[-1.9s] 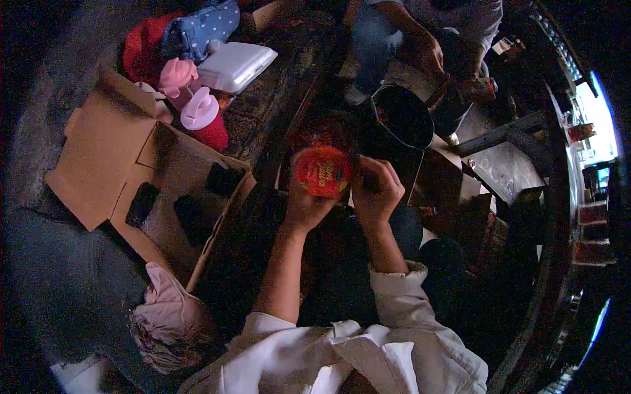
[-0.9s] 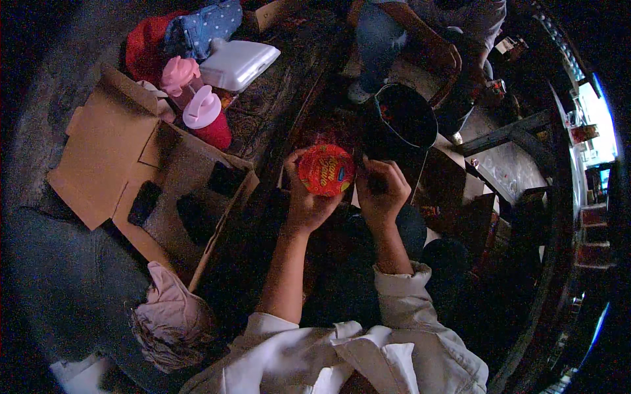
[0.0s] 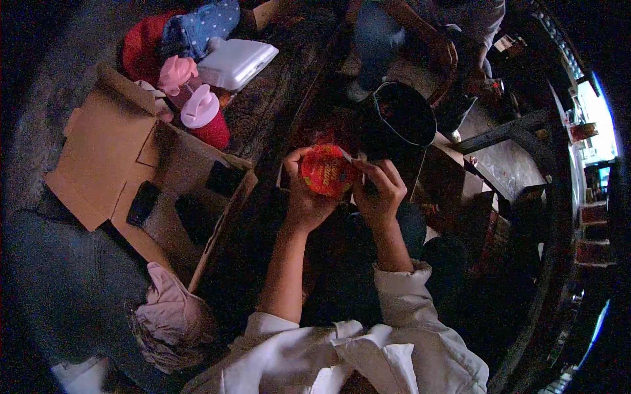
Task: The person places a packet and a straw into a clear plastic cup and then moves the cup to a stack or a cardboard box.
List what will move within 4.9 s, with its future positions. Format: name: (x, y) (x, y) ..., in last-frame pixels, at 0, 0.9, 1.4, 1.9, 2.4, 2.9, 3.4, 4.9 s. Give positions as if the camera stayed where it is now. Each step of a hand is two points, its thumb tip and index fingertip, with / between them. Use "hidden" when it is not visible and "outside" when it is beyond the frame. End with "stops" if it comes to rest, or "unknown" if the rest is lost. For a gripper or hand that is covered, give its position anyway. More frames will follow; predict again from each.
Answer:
plastic drink cup with red foil lid: (326, 171) (318, 162) (324, 164) (330, 167) (333, 169) (331, 169) (325, 167) (331, 174)
small metal knife: (351, 161) (365, 162) stops
left hand: (352, 185)/(310, 150) (341, 176)/(306, 143) (343, 182)/(315, 148) (348, 185)/(320, 151) (350, 189)/(324, 151) (349, 186)/(319, 150) (343, 185)/(316, 146) (355, 195)/(327, 153)
right hand: (359, 171)/(359, 163) (367, 173)/(378, 164) (361, 177)/(364, 168) (370, 172)/(375, 166) (365, 174)/(371, 168) stops

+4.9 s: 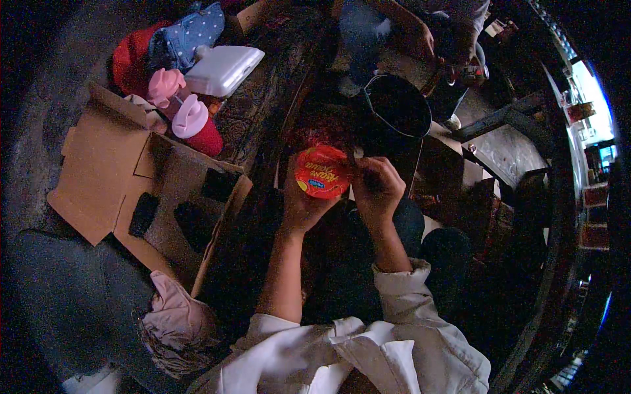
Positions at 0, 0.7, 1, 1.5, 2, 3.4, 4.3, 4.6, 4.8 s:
plastic drink cup with red foil lid: (322, 172) (327, 175) (319, 172) (327, 156) (344, 132) (345, 128) (308, 169) (311, 169) (315, 167)
small metal knife: (358, 158) (359, 157) (362, 145) (345, 144) (355, 123) (396, 114) (319, 159) stops
left hand: (348, 193)/(318, 152) (350, 199)/(322, 153) (343, 191)/(311, 153) (349, 177)/(328, 131) (369, 163)/(348, 109) (353, 150)/(360, 114) (337, 179)/(300, 145) (341, 176)/(307, 142) (344, 178)/(311, 141)
right hand: (358, 168)/(361, 162) (355, 170)/(362, 155) (365, 155)/(369, 145) (376, 150)/(356, 138) (387, 132)/(368, 119) (428, 117)/(405, 113) (341, 168)/(319, 158) (342, 169)/(323, 162) (339, 168)/(326, 162)

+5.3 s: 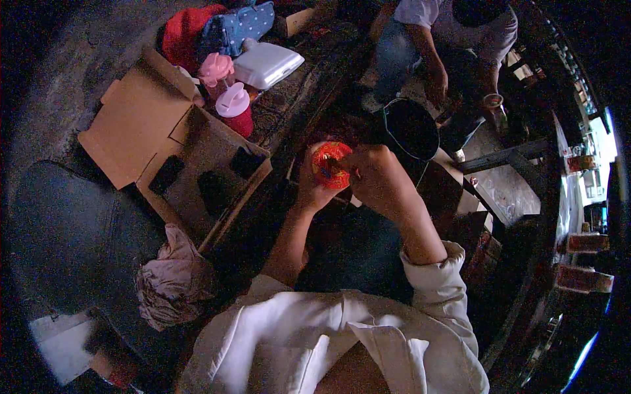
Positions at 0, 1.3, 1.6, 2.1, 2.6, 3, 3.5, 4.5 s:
plastic drink cup with red foil lid: (331, 165) (382, 130) (402, 124) (380, 115) (403, 129) (392, 139) (390, 140) (414, 140)
small metal knife: (341, 164) (453, 202) (448, 204) (445, 205) (441, 208) (443, 203) stops
left hand: (352, 179)/(330, 144) (389, 146)/(377, 119) (405, 137)/(401, 112) (385, 115)/(383, 106) (399, 137)/(404, 119) (397, 139)/(396, 128) (396, 147)/(392, 142) (416, 152)/(407, 134)
right hand: (354, 173)/(346, 168) (448, 218)/(459, 207) (442, 213)/(450, 208) (439, 213)/(449, 210) (437, 217)/(446, 211) (438, 212)/(445, 207) (433, 213)/(442, 209) (445, 211)/(448, 206)

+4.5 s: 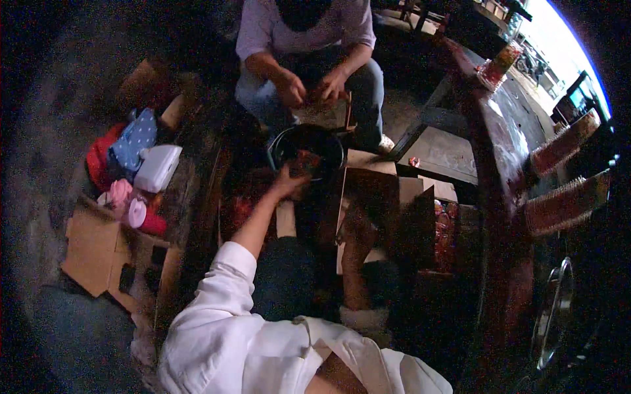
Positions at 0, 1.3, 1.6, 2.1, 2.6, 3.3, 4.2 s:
plastic drink cup with red foil lid: (305, 164) (179, 219) (182, 220) (180, 227) (185, 228) (193, 226) (188, 229)
small metal knife: (344, 212) (187, 208) (183, 217) (177, 225) (179, 223) (191, 216) (199, 211)
left hand: (308, 176)/(297, 162) (191, 238)/(159, 208) (199, 236)/(167, 209) (197, 243)/(169, 217) (200, 245)/(171, 219) (206, 245)/(179, 217) (203, 245)/(180, 217)
right hand: (351, 222)/(354, 214) (217, 215)/(201, 208) (211, 225)/(191, 218) (210, 225)/(171, 212) (200, 220)/(172, 211) (213, 218)/(181, 204) (217, 211)/(190, 198)

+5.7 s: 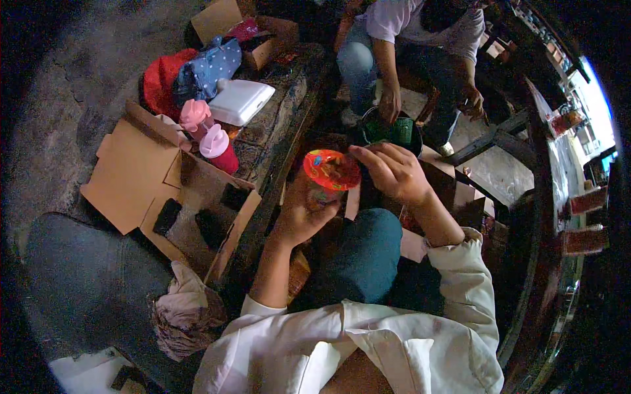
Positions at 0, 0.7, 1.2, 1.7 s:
left hand: (341, 205)/(328, 160) (333, 209)/(329, 166) (345, 213)/(337, 169) (348, 217)/(343, 175)
right hand: (371, 165)/(356, 146) (364, 174)/(353, 154) (375, 170)/(360, 150) (370, 183)/(352, 152)

